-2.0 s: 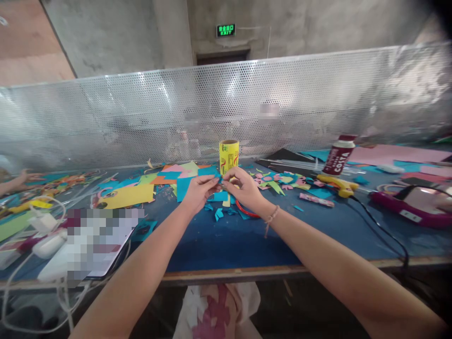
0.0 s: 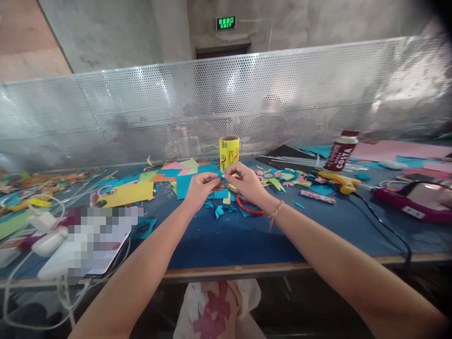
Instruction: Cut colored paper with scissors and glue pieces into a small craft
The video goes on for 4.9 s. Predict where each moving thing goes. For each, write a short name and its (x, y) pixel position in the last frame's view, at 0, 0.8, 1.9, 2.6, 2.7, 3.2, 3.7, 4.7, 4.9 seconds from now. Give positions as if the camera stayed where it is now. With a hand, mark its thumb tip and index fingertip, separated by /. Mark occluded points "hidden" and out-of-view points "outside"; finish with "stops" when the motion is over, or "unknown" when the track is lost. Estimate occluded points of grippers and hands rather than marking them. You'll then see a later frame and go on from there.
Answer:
left hand: (222, 179)/(221, 178) (223, 179)/(224, 180) (221, 180)/(217, 177) (221, 182)/(218, 178) (222, 183)/(219, 179) (220, 187)/(213, 181) (224, 187)/(212, 180) (217, 178)/(207, 175) (221, 179)/(211, 176)
right hand: (225, 176)/(227, 177) (220, 179)/(224, 184) (224, 180)/(221, 177) (223, 180)/(221, 178) (223, 180)/(221, 179) (225, 184)/(221, 184) (225, 186)/(224, 187) (225, 174)/(222, 176) (221, 177)/(225, 186)

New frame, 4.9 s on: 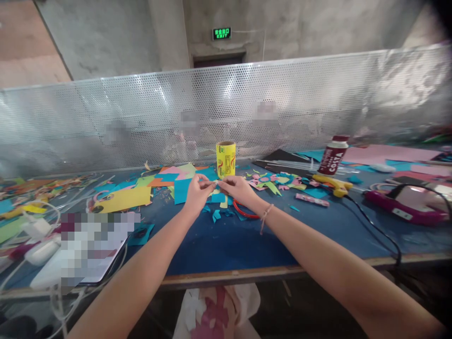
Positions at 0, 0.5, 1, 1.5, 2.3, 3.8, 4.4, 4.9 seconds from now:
pale yellow paper piece: (215, 184) (216, 183) (215, 184) (212, 185) (207, 190) stops
blue paper piece: hidden hidden hidden hidden hidden (223, 180) (209, 190) (211, 186)
left hand: (218, 184)/(207, 181) (221, 186)/(218, 191) (221, 190)/(216, 193) (221, 192)/(216, 198) (216, 211)/(209, 213) unknown
right hand: (218, 182)/(222, 190) (219, 184)/(225, 193) (217, 185)/(221, 195) (217, 187)/(225, 196) (220, 196)/(228, 204) (224, 183)/(231, 187) (216, 196)/(215, 197) (219, 187)/(218, 186)

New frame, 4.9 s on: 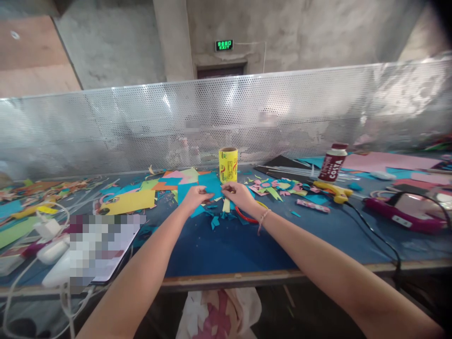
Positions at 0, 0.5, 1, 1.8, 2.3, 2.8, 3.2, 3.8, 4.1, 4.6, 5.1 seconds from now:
red and yellow handled scissors: (244, 212) (244, 212) (243, 208) (235, 190) (232, 190) (229, 190) (224, 197) (223, 197) (222, 196) (222, 195) (228, 187)
blue paper piece: (214, 190) (215, 188) (206, 182) (205, 180) (201, 178) (199, 179) (196, 177) (196, 177) (196, 177) (196, 176) (200, 177)
left hand: (215, 194)/(212, 195) (215, 193)/(212, 192) (208, 187)/(202, 190) (205, 183)/(202, 186) (200, 180)/(195, 183) (203, 180)/(199, 179) (202, 179)/(197, 178) (203, 179)/(198, 178) (202, 178)/(198, 178) (203, 179)/(198, 178) (203, 181)/(197, 183)
right hand: (222, 191)/(221, 191) (225, 192)/(221, 189) (247, 213)/(248, 210) (229, 190)/(233, 190) unknown

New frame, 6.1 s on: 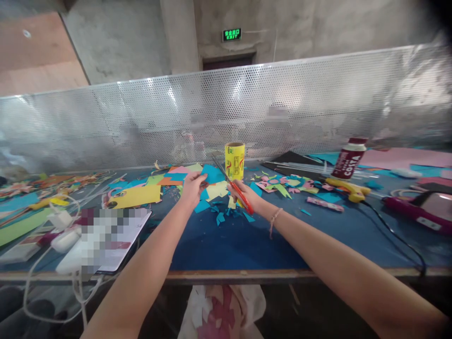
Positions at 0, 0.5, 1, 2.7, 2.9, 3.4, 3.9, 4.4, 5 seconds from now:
red and yellow handled scissors: (234, 186) (231, 189) (231, 189) (230, 186) (230, 186) (232, 187) (232, 186) (242, 192) (248, 202)
blue paper piece: (210, 174) (210, 175) (209, 174) (211, 174) (211, 174) (212, 174) (213, 176) (213, 177) (222, 182)
left hand: (209, 174)/(206, 175) (206, 172)/(201, 169) (204, 172)/(200, 169) (209, 173)/(205, 170) (208, 173)/(204, 169) (209, 173)/(205, 169) (210, 174)/(206, 170) (209, 177)/(206, 174) (222, 186)/(215, 183)
right hand: (227, 186)/(231, 191) (224, 190)/(231, 195) (224, 189)/(232, 195) (223, 186)/(230, 194) (224, 186)/(229, 194) (223, 188)/(230, 195) (224, 185)/(228, 192) (242, 194)/(246, 187) (229, 185)/(229, 184)

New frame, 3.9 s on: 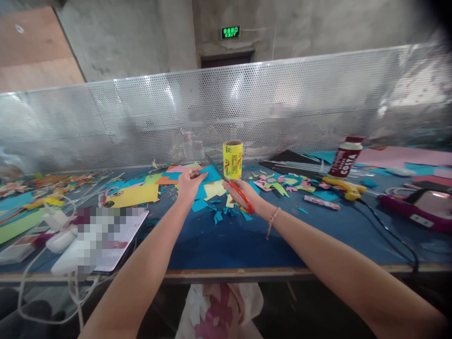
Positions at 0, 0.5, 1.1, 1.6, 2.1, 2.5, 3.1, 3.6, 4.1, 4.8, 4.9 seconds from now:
red and yellow handled scissors: (230, 185) (239, 190) (245, 200) stops
blue paper piece: (210, 174) (210, 176) (220, 181) (222, 180) (222, 182) stops
left hand: (208, 173)/(203, 169) (207, 175)/(204, 173) (220, 184)/(213, 182) (219, 185)/(216, 180) (215, 185)/(216, 180) (222, 184)/(218, 183) (222, 185)/(218, 182) (222, 186)/(217, 182) (222, 187)/(220, 182) (223, 185)/(221, 187) (223, 185)/(221, 187)
right hand: (222, 184)/(226, 190) (240, 193)/(244, 186) (227, 183)/(227, 183) (228, 180)/(226, 176) (229, 184)/(224, 181) (229, 185)/(222, 182) (224, 183)/(223, 184) (224, 183)/(224, 183) (223, 184)/(223, 184) (225, 186)/(225, 190) (224, 186)/(224, 190)

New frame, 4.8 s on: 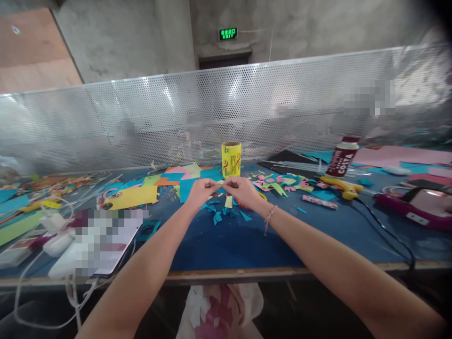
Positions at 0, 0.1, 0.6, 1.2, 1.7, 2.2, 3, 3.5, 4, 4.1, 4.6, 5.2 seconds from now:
blue paper piece: (220, 185) (220, 185) (210, 177) (222, 182) (221, 183) (222, 183) stops
left hand: (222, 186)/(219, 188) (222, 186)/(219, 188) (207, 175)/(205, 177) (222, 186)/(219, 187) (219, 186)/(217, 184) (221, 183)/(217, 184) (222, 185)/(218, 183) (223, 185)/(219, 183) (223, 185)/(219, 185) (223, 185)/(219, 186) stops
right hand: (223, 187)/(224, 191) (223, 187)/(223, 191) (242, 175)/(242, 177) (225, 183)/(226, 185) (225, 185)/(222, 179) (225, 185)/(221, 183) (223, 185)/(221, 183) (223, 184)/(222, 184) (223, 186)/(221, 186) (223, 186)/(221, 187) (224, 186)/(223, 189) (224, 188)/(225, 190)

